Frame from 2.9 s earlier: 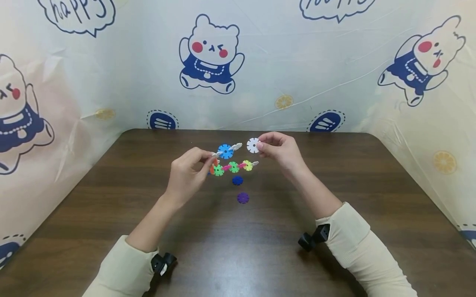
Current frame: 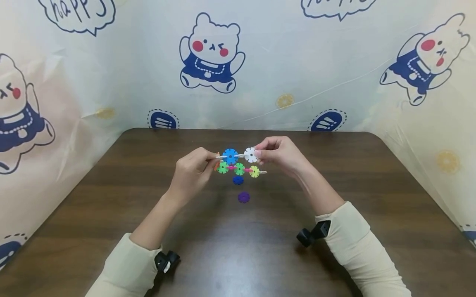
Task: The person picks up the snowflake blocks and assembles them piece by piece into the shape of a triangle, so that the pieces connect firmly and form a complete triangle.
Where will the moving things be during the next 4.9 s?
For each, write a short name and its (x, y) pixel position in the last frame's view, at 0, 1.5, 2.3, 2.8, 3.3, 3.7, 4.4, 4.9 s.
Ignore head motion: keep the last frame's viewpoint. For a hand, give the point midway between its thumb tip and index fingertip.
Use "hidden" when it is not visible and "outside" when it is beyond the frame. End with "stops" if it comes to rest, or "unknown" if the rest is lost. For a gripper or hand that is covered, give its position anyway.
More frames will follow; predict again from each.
multicolored snowflake block chain: (231, 163) (210, 146) (211, 148) (214, 149) (219, 156) (226, 161) (228, 163) (228, 165)
white snowflake block: (251, 154) (224, 126) (224, 128) (228, 131) (235, 138) (243, 146) (245, 149) (244, 150)
dark blue snowflake block: (238, 180) (237, 179) (239, 179) (248, 171) (259, 147) (261, 142) (256, 147) (254, 148)
left hand: (212, 161) (189, 145) (191, 147) (193, 149) (199, 153) (206, 158) stops
right hand: (247, 153) (230, 177) (232, 179) (243, 167) (257, 145) (258, 140) (255, 145) (252, 146)

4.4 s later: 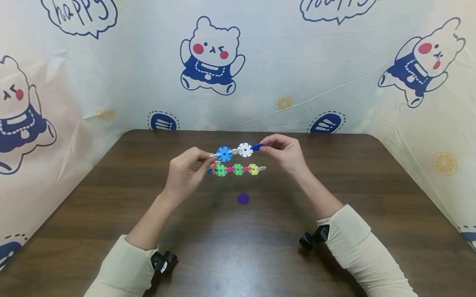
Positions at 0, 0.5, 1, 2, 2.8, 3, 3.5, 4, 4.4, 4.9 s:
multicolored snowflake block chain: (228, 164) (228, 166) (223, 163) (213, 149) (215, 151) (216, 151) (217, 155) (223, 159) stops
white snowflake block: (245, 150) (244, 151) (239, 148) (226, 128) (227, 131) (227, 131) (232, 137) (239, 144) stops
dark blue snowflake block: (256, 148) (254, 149) (250, 145) (235, 124) (236, 127) (237, 127) (242, 134) (249, 140) (251, 143) (252, 143)
purple snowflake block: (243, 199) (243, 199) (243, 199) (243, 198) (244, 199) (245, 199) (255, 165) (265, 144) stops
left hand: (206, 160) (206, 161) (202, 158) (187, 143) (189, 146) (190, 145) (195, 151) (201, 157) stops
right hand: (254, 146) (252, 148) (251, 148) (236, 193) (238, 199) (240, 197) (251, 163) (262, 142) stops

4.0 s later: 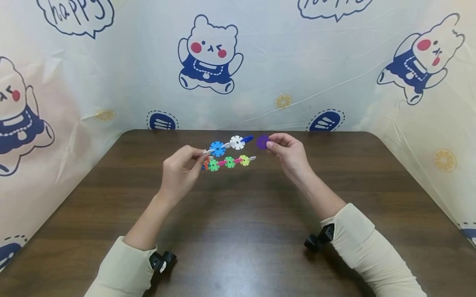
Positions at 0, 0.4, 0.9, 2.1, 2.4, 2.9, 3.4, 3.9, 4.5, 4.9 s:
multicolored snowflake block chain: (222, 158) (223, 160) (224, 159) (224, 160) (225, 160) (225, 149) (230, 146) (237, 147) (245, 156) (245, 161)
white snowflake block: (237, 143) (239, 144) (240, 144) (240, 146) (239, 144) (224, 124) (215, 117) (227, 125) (238, 138) (235, 147)
dark blue snowflake block: (247, 139) (249, 142) (251, 142) (251, 144) (249, 142) (235, 119) (223, 108) (235, 117) (246, 130) (241, 138)
purple snowflake block: (263, 143) (262, 141) (261, 143) (259, 143) (259, 140) (246, 115) (233, 100) (245, 108) (255, 123) (248, 129)
left hand: (200, 156) (201, 157) (202, 159) (201, 158) (200, 155) (187, 143) (186, 142) (200, 149) (210, 157) (215, 152)
right hand: (261, 141) (260, 139) (258, 140) (257, 140) (259, 141) (264, 149) (266, 132) (268, 119) (262, 123) (260, 129)

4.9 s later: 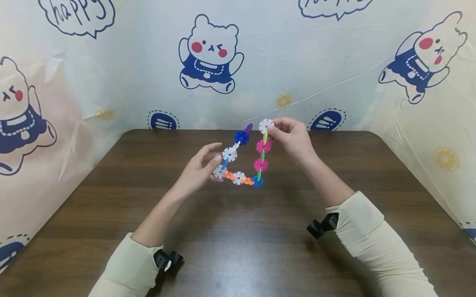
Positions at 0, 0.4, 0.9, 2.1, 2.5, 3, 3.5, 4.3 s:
multicolored snowflake block chain: (245, 161) (247, 169) (248, 169) (248, 182) (248, 183) (241, 185) (242, 184) (235, 188)
white snowflake block: (236, 146) (236, 158) (238, 158) (238, 175) (237, 176) (234, 178) (235, 178) (230, 179)
dark blue snowflake block: (242, 138) (241, 149) (243, 151) (241, 167) (241, 168) (240, 169) stops
purple snowflake block: (248, 129) (247, 139) (248, 142) (246, 157) (246, 158) (246, 160) (247, 161) (243, 164)
left hand: (216, 152) (226, 163) (225, 161) (233, 166) (232, 168) stops
right hand: (260, 128) (255, 135) (254, 136) (248, 145) (247, 147) (248, 149) (249, 151) (243, 157)

